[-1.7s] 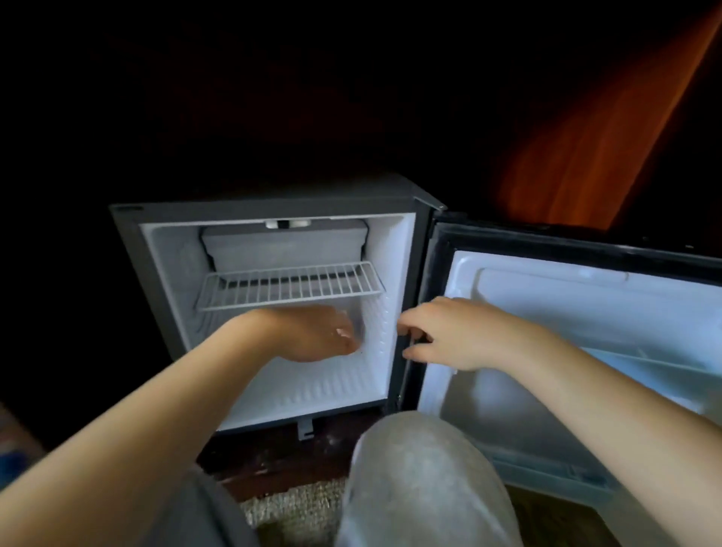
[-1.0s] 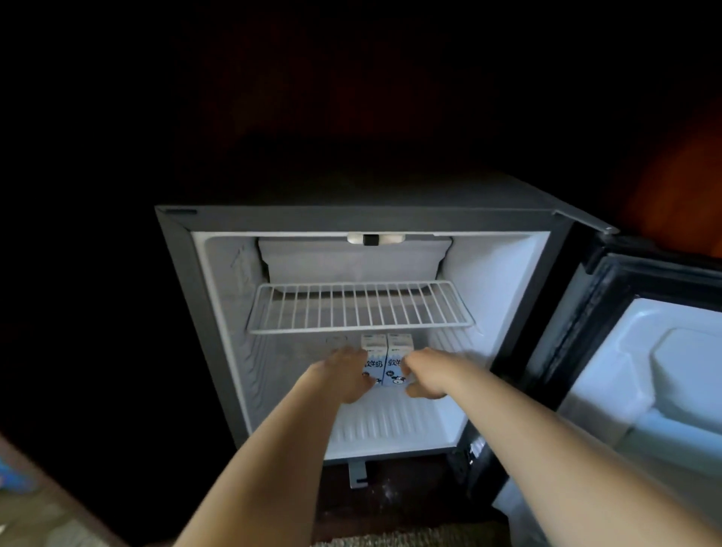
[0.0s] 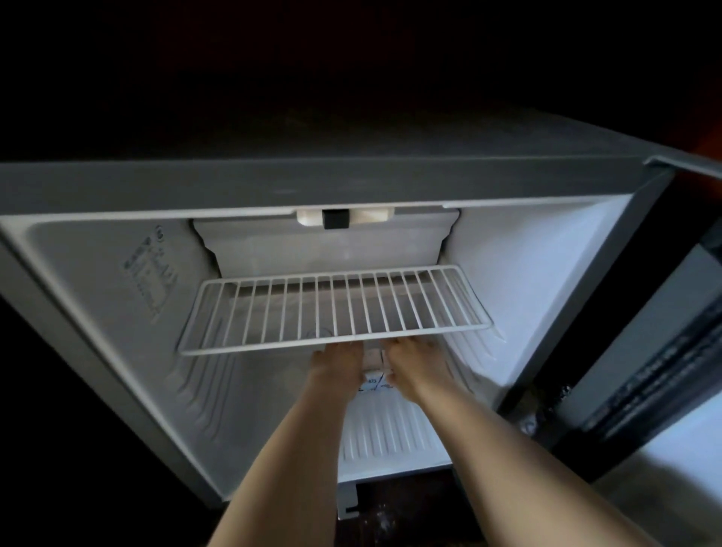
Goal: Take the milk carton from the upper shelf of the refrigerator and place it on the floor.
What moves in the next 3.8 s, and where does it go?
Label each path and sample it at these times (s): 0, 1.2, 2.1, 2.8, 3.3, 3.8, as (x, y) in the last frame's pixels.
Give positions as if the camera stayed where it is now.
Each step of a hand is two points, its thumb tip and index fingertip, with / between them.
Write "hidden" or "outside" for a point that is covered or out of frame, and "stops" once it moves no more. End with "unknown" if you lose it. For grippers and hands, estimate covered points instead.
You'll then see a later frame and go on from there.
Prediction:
small blue and white milk carton: (371, 370) outside hidden hidden outside outside
small blue and white milk carton: (388, 372) outside hidden hidden outside outside
left hand: (360, 369)/(355, 340) (416, 444)/(394, 387) unknown
right hand: (393, 368)/(387, 344) (447, 476)/(460, 435) unknown

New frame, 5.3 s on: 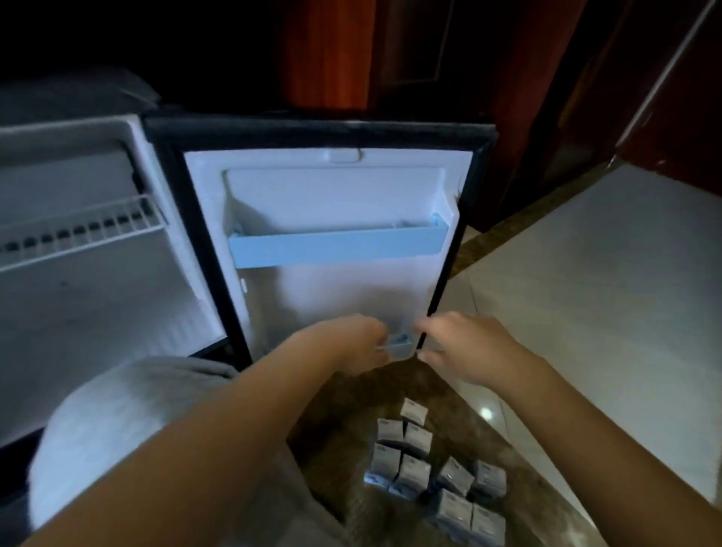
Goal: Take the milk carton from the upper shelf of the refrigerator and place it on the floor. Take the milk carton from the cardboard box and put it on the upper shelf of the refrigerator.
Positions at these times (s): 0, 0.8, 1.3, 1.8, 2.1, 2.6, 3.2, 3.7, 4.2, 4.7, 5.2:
left hand: (391, 351)/(385, 341) outside unknown
right hand: (412, 346)/(406, 329) outside unknown

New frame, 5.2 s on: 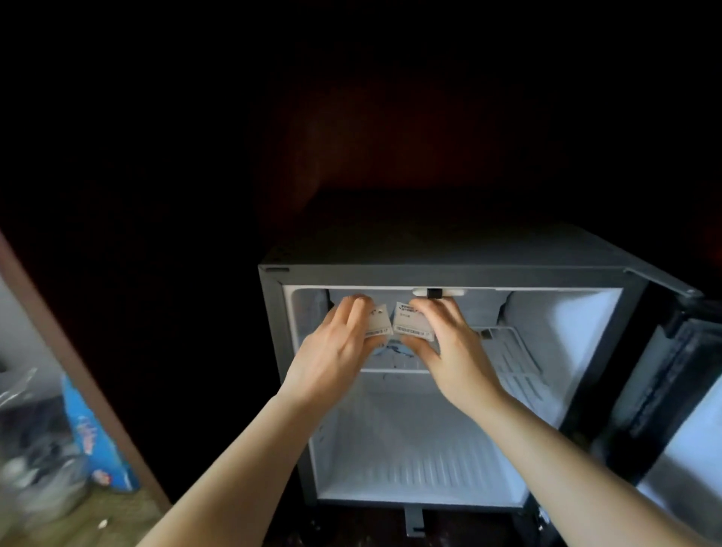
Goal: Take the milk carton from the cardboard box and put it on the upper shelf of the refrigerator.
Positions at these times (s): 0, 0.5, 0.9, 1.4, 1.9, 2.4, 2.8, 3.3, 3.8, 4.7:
small blue and white milk carton: (378, 327) (361, 328) (363, 325) (362, 316) stops
small blue and white milk carton: (411, 327) (399, 329) (399, 327) (395, 318) (395, 316) (394, 309) stops
left hand: (387, 332)/(369, 308) (365, 331)/(357, 300) (365, 338)/(353, 298) (363, 329)/(343, 294) (366, 329)/(355, 318) (359, 355)/(357, 356) (202, 465)/(206, 469) outside outside outside
right hand: (403, 335)/(407, 303) (388, 335)/(398, 311) (393, 344)/(401, 326) (391, 329)/(403, 318) (397, 328)/(404, 327) (382, 342)/(386, 341) (248, 429)/(261, 426) outside outside outside

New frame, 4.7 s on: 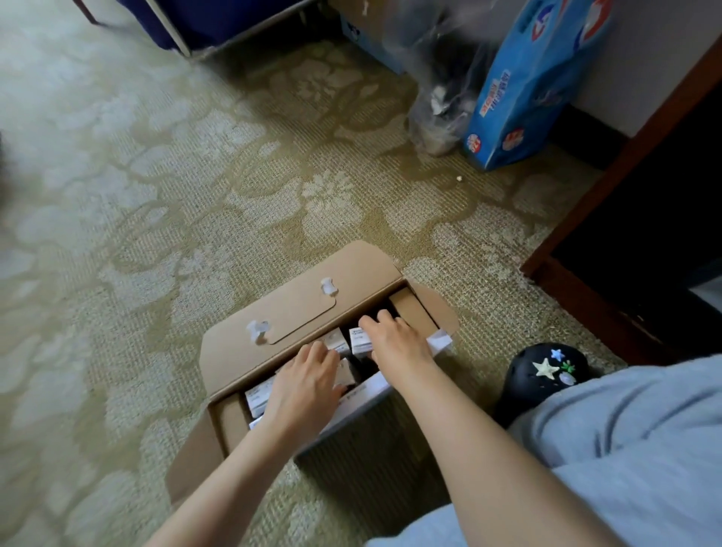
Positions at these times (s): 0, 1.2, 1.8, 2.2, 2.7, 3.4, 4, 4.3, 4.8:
small blue and white milk carton: (344, 373) hidden hidden hidden hidden outside outside outside outside
small blue and white milk carton: (362, 341) outside hidden hidden hidden outside outside outside outside
left hand: (351, 375)/(345, 345) outside unknown
right hand: (376, 346)/(364, 323) outside unknown

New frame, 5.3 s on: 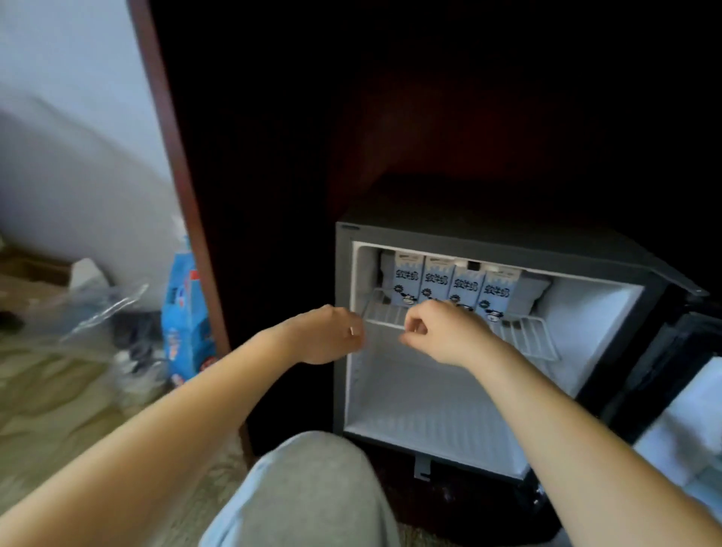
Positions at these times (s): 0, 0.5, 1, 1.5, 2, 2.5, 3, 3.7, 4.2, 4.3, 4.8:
small blue and white milk carton: hidden outside outside outside outside outside (99, 487) (451, 334) (514, 322) (517, 322) (522, 313)
left hand: (365, 337)/(363, 342) (124, 510)/(136, 501) outside outside outside outside (84, 460)/(100, 405) (428, 316)/(446, 301) (482, 320)/(495, 312) (485, 323)/(495, 306) (498, 323)/(505, 301)
right hand: (396, 332)/(406, 335) (152, 512)/(170, 475) outside outside outside outside (90, 501)/(107, 439) (437, 337)/(445, 310) (508, 319)/(519, 312) (511, 319)/(522, 312) (521, 307)/(536, 307)

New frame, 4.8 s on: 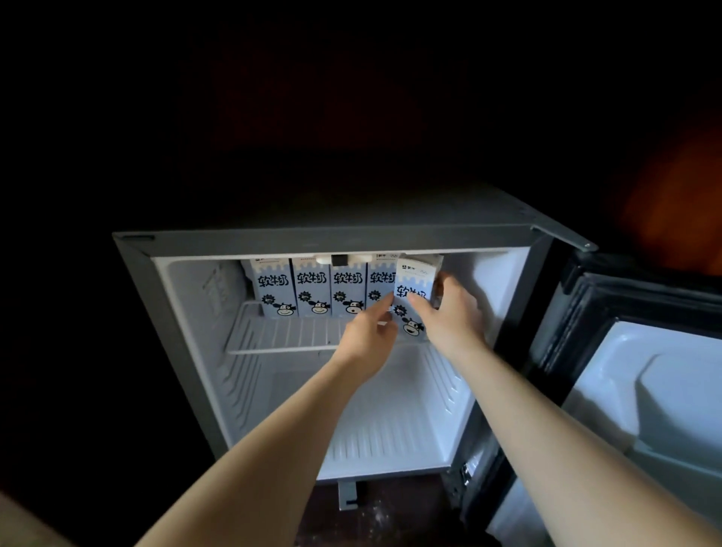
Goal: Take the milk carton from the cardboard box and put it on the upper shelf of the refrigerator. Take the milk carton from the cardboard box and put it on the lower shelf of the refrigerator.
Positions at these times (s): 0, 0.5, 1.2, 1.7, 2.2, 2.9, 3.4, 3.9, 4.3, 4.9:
small blue and white milk carton: (414, 298) (420, 287) (419, 283) (419, 283) (419, 283) hidden hidden hidden hidden hidden
left hand: (390, 316)/(394, 287) (399, 322)/(400, 291) (379, 328)/(376, 317) (334, 367)/(333, 373) (137, 455)/(151, 434) unknown
right hand: (411, 291)/(427, 287) (420, 300)/(426, 300) (418, 299)/(428, 302) (402, 320)/(409, 335) (232, 409)/(241, 401) outside unknown

